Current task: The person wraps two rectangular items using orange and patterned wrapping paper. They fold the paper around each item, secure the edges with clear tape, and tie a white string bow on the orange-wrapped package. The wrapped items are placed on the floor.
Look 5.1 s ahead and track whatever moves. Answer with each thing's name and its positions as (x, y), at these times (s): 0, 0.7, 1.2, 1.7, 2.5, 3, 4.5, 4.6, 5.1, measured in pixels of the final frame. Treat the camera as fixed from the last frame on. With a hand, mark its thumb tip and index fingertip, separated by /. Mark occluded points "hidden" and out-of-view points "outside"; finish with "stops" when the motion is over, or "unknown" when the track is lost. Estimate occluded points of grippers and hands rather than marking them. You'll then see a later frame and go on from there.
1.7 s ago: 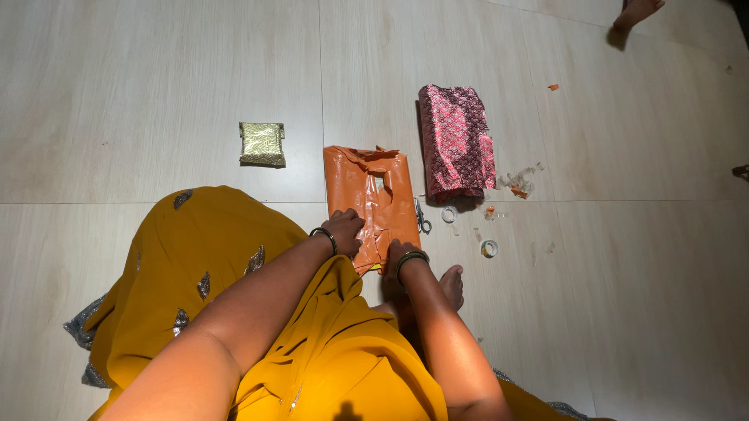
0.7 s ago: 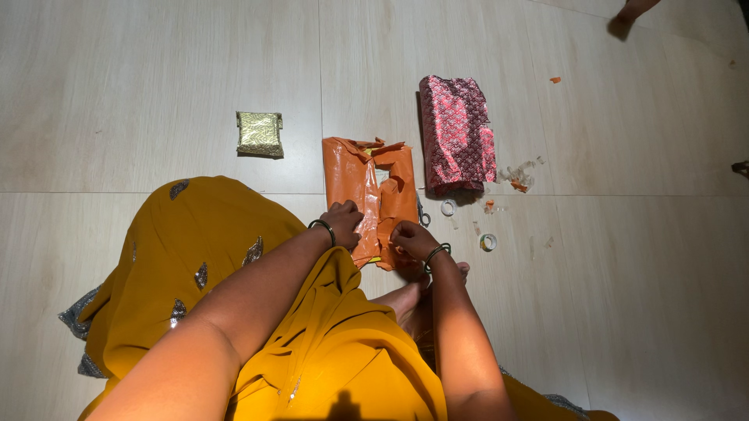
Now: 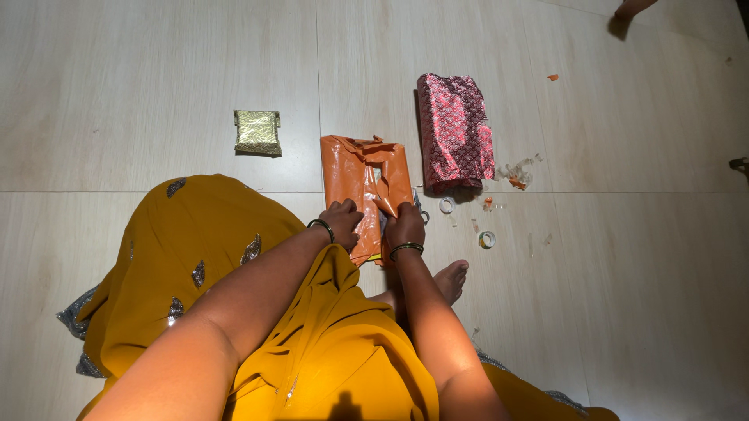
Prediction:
left hand: (355, 239)/(359, 221) (378, 215)/(375, 201) (397, 183)/(386, 172) (363, 174)/(363, 167) (341, 234)/(364, 185) (360, 218)/(368, 193) (354, 225)/(348, 199) (351, 227)/(347, 208) (346, 247)/(354, 227)
right hand: (393, 215)/(398, 209) (425, 202)/(427, 211) (371, 217)/(373, 211) (415, 216)/(420, 208) (370, 217)/(373, 197) (414, 237)/(410, 231) (393, 246)/(389, 243) (397, 245)/(388, 240) (378, 233)/(381, 230)

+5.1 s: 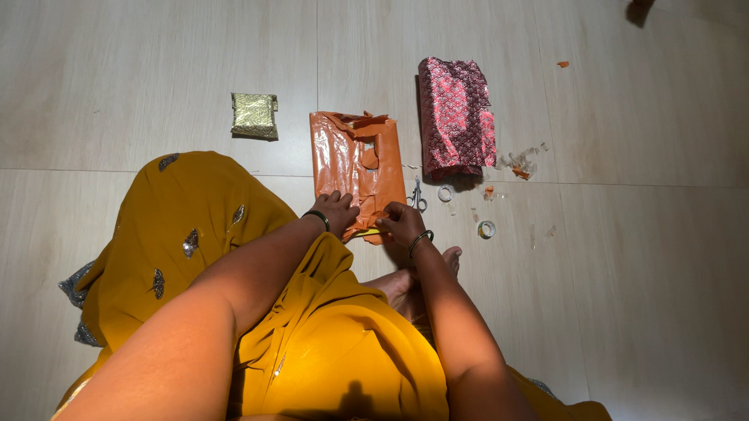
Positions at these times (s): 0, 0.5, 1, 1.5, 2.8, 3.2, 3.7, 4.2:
left hand: (346, 234)/(355, 214) (349, 249)/(355, 228) (352, 243)/(360, 203) (361, 226)/(359, 207) (352, 205)/(364, 185) (350, 217)/(360, 188) stops
right hand: (379, 221)/(383, 217) (375, 222)/(382, 213) (370, 230)/(372, 227) (363, 209)/(392, 185) (369, 204)/(364, 195) (371, 201)/(364, 193) (484, 194)/(485, 189) (526, 173)/(532, 168)

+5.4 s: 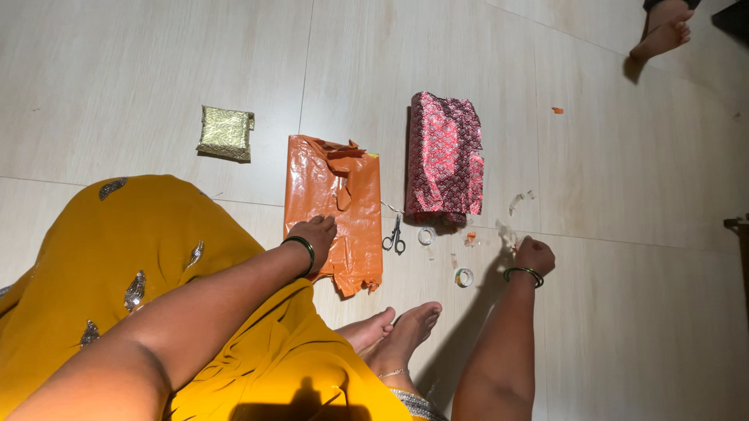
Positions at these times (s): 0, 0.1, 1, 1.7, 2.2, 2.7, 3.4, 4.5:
clump of used tape with orange scrap: (508, 237) (513, 249) (389, 255) (350, 264) (350, 265) (353, 268) (361, 267) (436, 264)
left hand: (311, 267)/(331, 229) (313, 263)/(331, 227) (350, 245)/(356, 220) (344, 241)/(346, 234) (345, 242)/(343, 236) (336, 242)/(340, 237) (350, 249)/(343, 224) (347, 238)/(344, 233)
right hand: (527, 234)/(528, 238) (535, 240)/(534, 247) (408, 235)/(411, 227) (357, 243)/(359, 233) (356, 242)/(357, 230) (358, 244)/(357, 235) (367, 233)/(366, 234) (463, 267)/(463, 263)

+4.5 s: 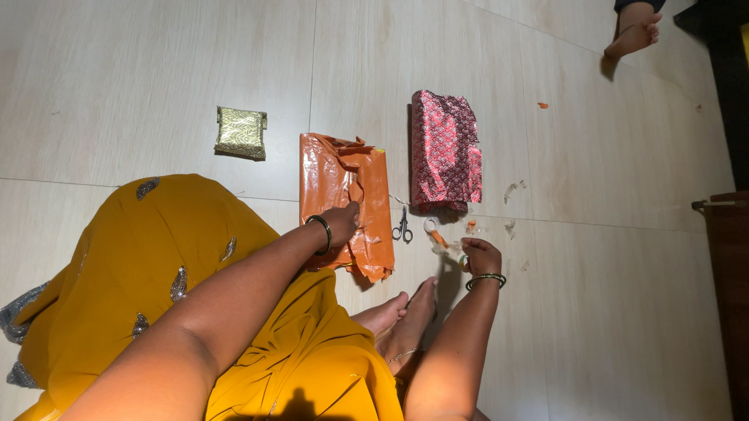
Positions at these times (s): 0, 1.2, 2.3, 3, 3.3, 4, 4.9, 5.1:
clump of used tape with orange scrap: (441, 242) hidden (521, 268) stops
strip of clear tape: (357, 219) (354, 217) (348, 206) (355, 211) (352, 209) (344, 213) (343, 208) hidden
left hand: (356, 222)/(352, 218) (354, 222)/(350, 216) (336, 208)/(332, 208) (339, 210)/(336, 210) (335, 221)/(336, 218) (327, 232)/(334, 223) (319, 251)/(337, 230) (326, 249)/(337, 231)
right hand: (464, 245)/(464, 241) (509, 257)/(512, 259) (362, 208)/(360, 204) (374, 210)/(372, 208) (362, 212)/(360, 212) (355, 211)/(356, 211) (355, 201)/(356, 204) (347, 198)/(350, 202)

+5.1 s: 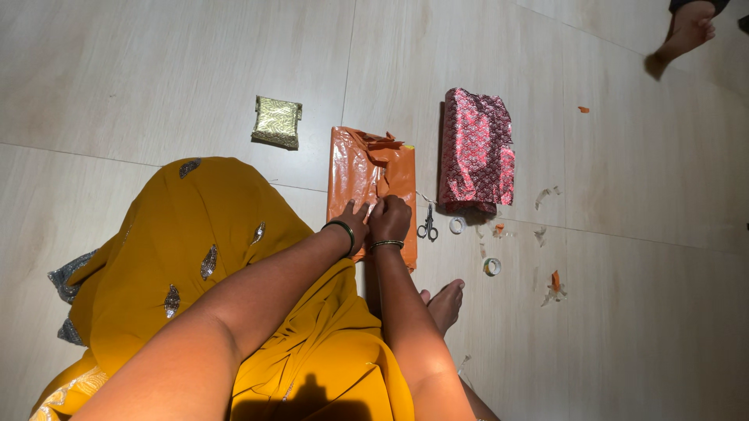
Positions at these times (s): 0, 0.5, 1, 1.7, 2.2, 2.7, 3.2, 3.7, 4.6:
left hand: (356, 247)/(367, 229) (349, 246)/(367, 238) (347, 239)/(363, 233) (353, 228)/(373, 216) (351, 229)/(373, 204) (348, 229)/(371, 215) (351, 226)/(359, 212) (362, 227)/(377, 216) (369, 223)/(373, 213)
right hand: (382, 198)/(383, 201) (372, 201)/(373, 204) (372, 210)/(372, 210) (372, 226)/(372, 201) (365, 229)/(371, 200) (365, 233)/(368, 214) (367, 233)/(373, 211) (363, 243)/(371, 221) (363, 241)/(372, 217)

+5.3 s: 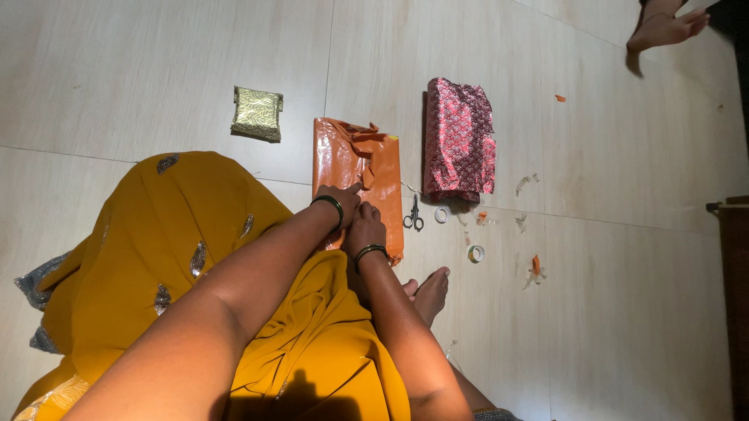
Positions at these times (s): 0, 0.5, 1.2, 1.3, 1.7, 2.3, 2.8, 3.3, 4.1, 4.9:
strip of clear tape: hidden (357, 207) (364, 216) (371, 214) (384, 199) (393, 200) (392, 192) (380, 194) (364, 191) (353, 162)
left hand: (351, 215)/(355, 204) (336, 212)/(347, 197) (340, 172)/(342, 170) (342, 175)/(340, 173) (368, 191)/(363, 193) (377, 196)/(368, 195) (382, 190)/(374, 185) (374, 190)/(365, 182) (354, 188)/(345, 182) (333, 174)/(333, 170)
right hand: (347, 236)/(356, 208) (352, 233)/(356, 212) (367, 221)/(366, 216) (383, 212)/(382, 209) (402, 199)/(400, 192) (414, 199)/(415, 192) (408, 195)/(416, 183) (388, 194)/(393, 183) (380, 200)/(382, 195) (368, 147)/(368, 144)

